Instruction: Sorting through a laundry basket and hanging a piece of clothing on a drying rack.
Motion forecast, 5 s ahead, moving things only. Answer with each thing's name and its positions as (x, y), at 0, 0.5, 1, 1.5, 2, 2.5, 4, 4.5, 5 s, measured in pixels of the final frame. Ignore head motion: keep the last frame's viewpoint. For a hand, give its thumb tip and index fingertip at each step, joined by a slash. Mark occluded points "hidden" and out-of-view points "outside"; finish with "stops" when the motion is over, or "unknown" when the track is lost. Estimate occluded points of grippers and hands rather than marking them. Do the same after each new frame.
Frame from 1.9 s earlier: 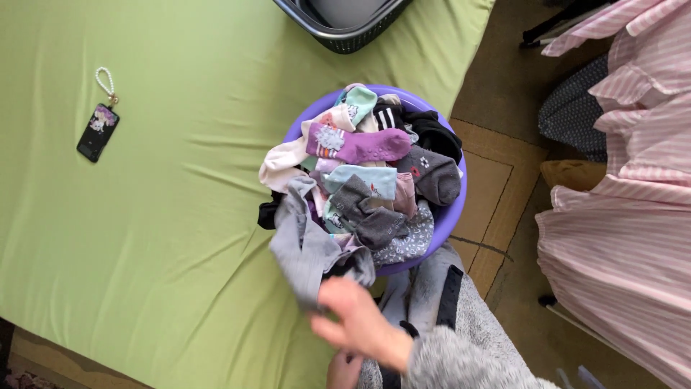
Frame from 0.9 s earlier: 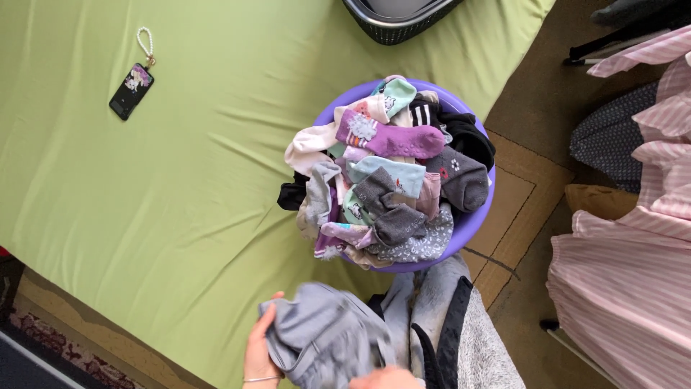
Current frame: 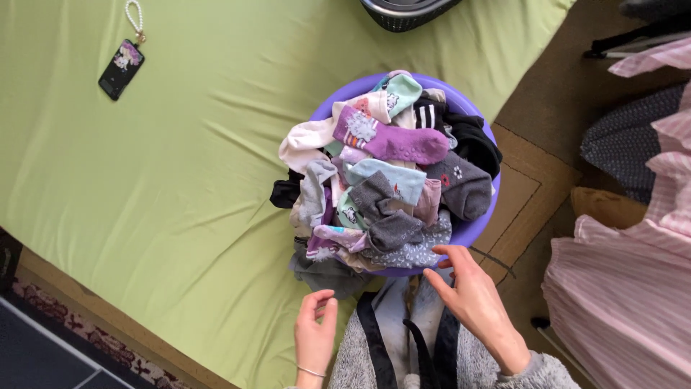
light blue sock: (389, 179) (394, 177) (360, 185) (337, 187) (324, 190) (321, 188) (324, 199) stops
cream underwear: hidden hidden (395, 183) (387, 186) (394, 175) (427, 161) (383, 236) (294, 317) (228, 289)
cream underwear: hidden hidden hidden hidden hidden hidden (382, 191) (414, 186) (280, 170)
left hand: (333, 302)/(334, 294) (421, 193)/(398, 173) (356, 197)/(348, 195) (328, 201)/(320, 201) (369, 227)/(326, 211) (330, 223)/(318, 204) (378, 241)/(386, 221) (259, 330)/(258, 297) (203, 336)/(241, 310)
right hand: (425, 270)/(431, 252) (443, 219)/(444, 208) (407, 210)/(410, 199) (390, 207)/(405, 218) (386, 223)/(391, 233) (465, 214)/(467, 225) (406, 229)/(436, 253) (521, 170)/(514, 209) (353, 283)/(365, 268)

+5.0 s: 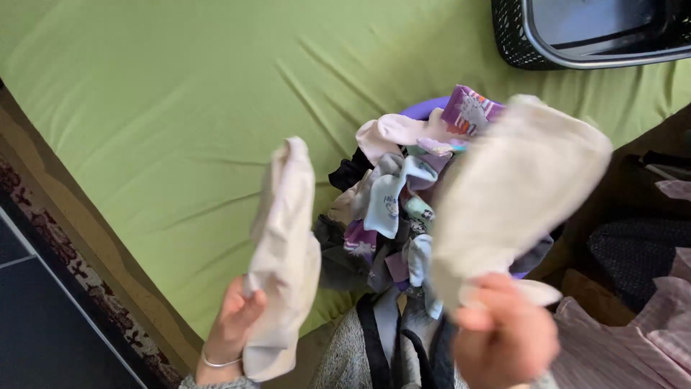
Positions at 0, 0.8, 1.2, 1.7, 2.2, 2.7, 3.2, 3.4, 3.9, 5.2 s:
grey briefs: (337, 259) (337, 259) (337, 259) (321, 236) (293, 219) (308, 217) stops
cream underwear: (283, 254) (236, 184) (258, 168) stops
cream underwear: (513, 194) (461, 204) (418, 289) (333, 259) (268, 232) (294, 204) stops
pink underwear: (459, 190) (459, 190) (459, 190) (459, 190) (459, 190) (457, 201) (407, 200) (403, 217) (318, 255) (334, 290)
left hand: (260, 298)/(293, 281) (240, 210)/(218, 203) (407, 341)/(381, 263) (321, 262)/(318, 248) (245, 230)/(232, 222) (429, 264)/(428, 237) (392, 213)/(387, 226) (381, 222)/(383, 236) (319, 247)/(317, 235) (302, 337)/(305, 296)
right hand: (467, 314)/(469, 300) (467, 179)/(485, 165) (414, 318)/(431, 336) (323, 365)/(331, 356) (450, 262)/(451, 254) (445, 247)/(449, 247) (419, 298)/(418, 293) (450, 281)/(451, 276) (456, 258)/(459, 247) (492, 338)/(422, 335)

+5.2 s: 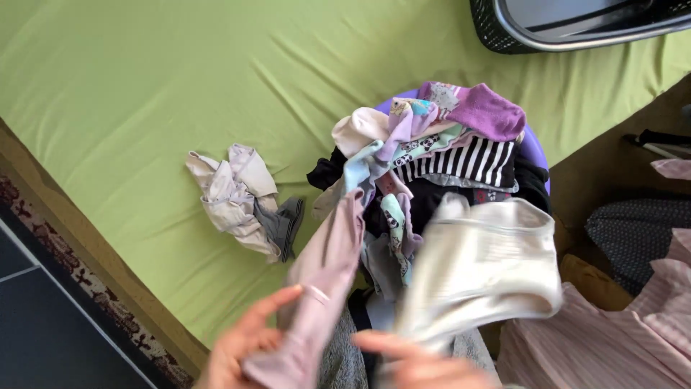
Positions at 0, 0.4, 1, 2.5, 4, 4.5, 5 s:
pink underwear: (318, 292) (296, 247) (271, 199) stops
white underwear: (486, 270) (345, 222) (206, 174) stops
navy briefs with striped waistband: hidden hidden hidden (363, 209) (201, 223) (215, 237) (197, 248)
black underwear: hidden hidden hidden (397, 194) (423, 205) (500, 254) (385, 287)
right hand: (475, 336)/(404, 335) (330, 387)/(309, 359) (355, 339)/(353, 319) (403, 194)/(410, 193) (459, 203)/(445, 195) (605, 274)/(569, 273) outside/(328, 385)

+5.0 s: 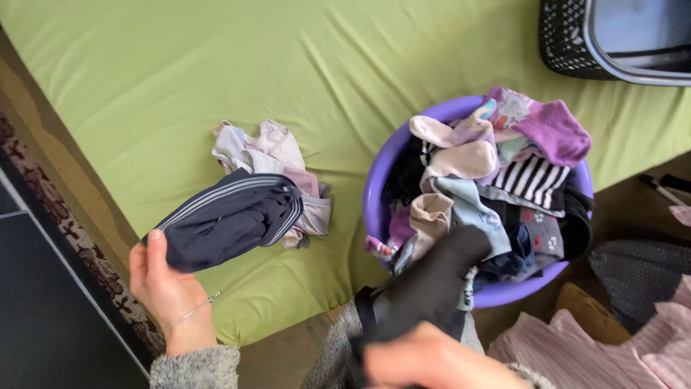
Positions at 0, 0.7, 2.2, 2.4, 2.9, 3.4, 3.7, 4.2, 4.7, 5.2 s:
navy briefs with striped waistband: (227, 219) (206, 224) (271, 170) stops
black underwear: (426, 292) (267, 234) (304, 209) stops
small black garment: hidden hidden (574, 217) (584, 228) (574, 268) (563, 280) (541, 270) (535, 270) (517, 271) (502, 274)
long dark grey garment: hidden hidden hidden hidden (597, 210) (597, 210) (597, 210) (591, 206) (602, 230) (505, 284)
left hand: (157, 234)/(165, 248) (186, 276)/(197, 250) (453, 244)/(412, 207) (434, 241)/(409, 208) (539, 268)/(544, 257) (528, 272)/(512, 248) (521, 264)/(525, 249) (494, 252)/(502, 242) (472, 247)/(478, 236) (460, 248)/(467, 235)
right hand: outside (221, 328)/(205, 305) (582, 240)/(587, 239) (574, 254)/(579, 250) (566, 325)/(566, 323) (566, 338)/(574, 350) (532, 335)/(545, 276) (573, 224)/(605, 206) (575, 283)/(581, 280) outside

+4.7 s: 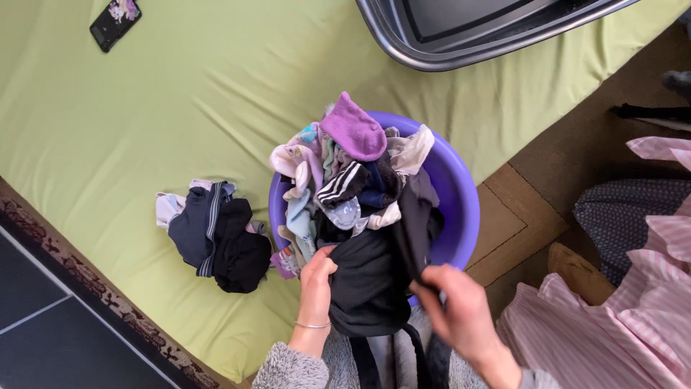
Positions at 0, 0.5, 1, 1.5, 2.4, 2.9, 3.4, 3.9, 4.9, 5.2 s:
small black garment: (367, 283) (354, 290) (373, 271) (399, 255) stops
long dark grey garment: (416, 232) (426, 278) hidden hidden outside outside outside outside outside outside
left hand: (335, 267)/(345, 253) (326, 270)/(336, 254) (340, 265)/(337, 250) (276, 327)/(281, 325) outside outside outside outside outside outside
right hand: (417, 284)/(423, 280) (468, 385)/outside unknown

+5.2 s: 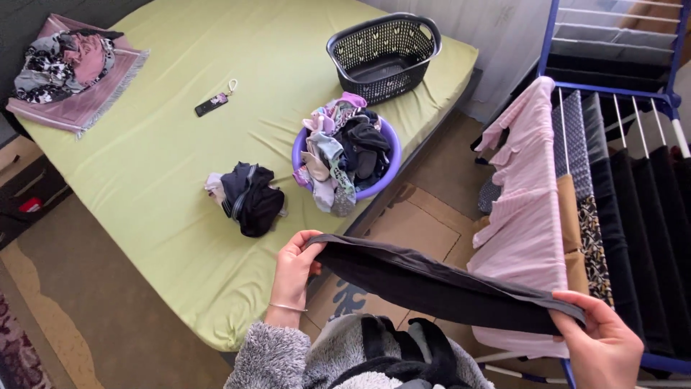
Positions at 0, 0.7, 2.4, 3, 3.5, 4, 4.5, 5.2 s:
long dark grey garment: (437, 286) (475, 272) outside (447, 351) (467, 352) (466, 370) (471, 338) (467, 340)
left hand: (321, 243)/(321, 238) (269, 296)/(275, 278) (318, 344)/(340, 354) (306, 307)/(308, 330) (322, 290)/(332, 300) (356, 353)/(360, 339) (340, 297)/(345, 298) (356, 306)/(356, 322)
right hand: (550, 306)/(559, 291) (588, 340)/(581, 312) outside/(674, 377) (593, 332)/(578, 349) (606, 314)/(592, 318) (596, 372)/(581, 352) (604, 326)/(597, 337) (580, 336)/(573, 332)

